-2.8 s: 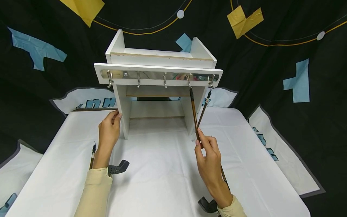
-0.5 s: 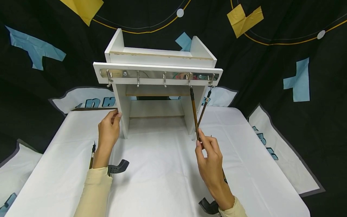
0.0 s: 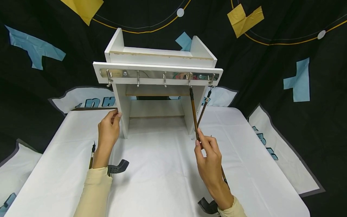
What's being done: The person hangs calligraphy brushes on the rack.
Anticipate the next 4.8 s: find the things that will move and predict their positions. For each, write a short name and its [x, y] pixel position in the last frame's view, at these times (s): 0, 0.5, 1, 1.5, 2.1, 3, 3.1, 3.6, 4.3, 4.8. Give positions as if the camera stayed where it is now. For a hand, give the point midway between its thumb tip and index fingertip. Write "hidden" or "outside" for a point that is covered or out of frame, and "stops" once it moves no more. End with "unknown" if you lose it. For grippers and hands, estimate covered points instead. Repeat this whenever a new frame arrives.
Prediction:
plain brown calligraphy brush: [196, 125] [195, 125] [195, 125] [195, 125] [195, 125] [195, 123] [195, 123] [192, 121] [187, 116] [185, 115]
right hand: [193, 136] [193, 135] [192, 135] [193, 135] [192, 135] [192, 131] [191, 131] [188, 131] [181, 125] [178, 123]

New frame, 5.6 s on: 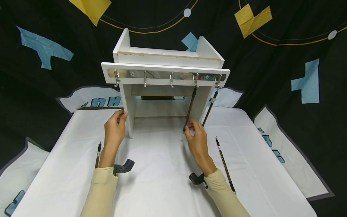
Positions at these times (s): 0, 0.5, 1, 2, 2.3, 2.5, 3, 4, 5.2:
dark calligraphy brush with white label and gold lettering: [226, 168] [226, 168] [226, 168] [226, 169] [226, 168] [226, 167] [225, 166] [231, 154] [203, 142]
right hand: [184, 123] [200, 135] [215, 147] [218, 163] [218, 163] [219, 163] [220, 163] [223, 149] [197, 136]

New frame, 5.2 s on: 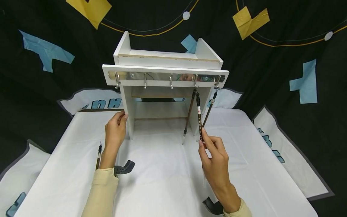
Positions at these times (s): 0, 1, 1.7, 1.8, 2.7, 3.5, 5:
dark calligraphy brush with white label and gold lettering: [202, 139] [182, 134] stops
right hand: [197, 136] [178, 132] [177, 131] stops

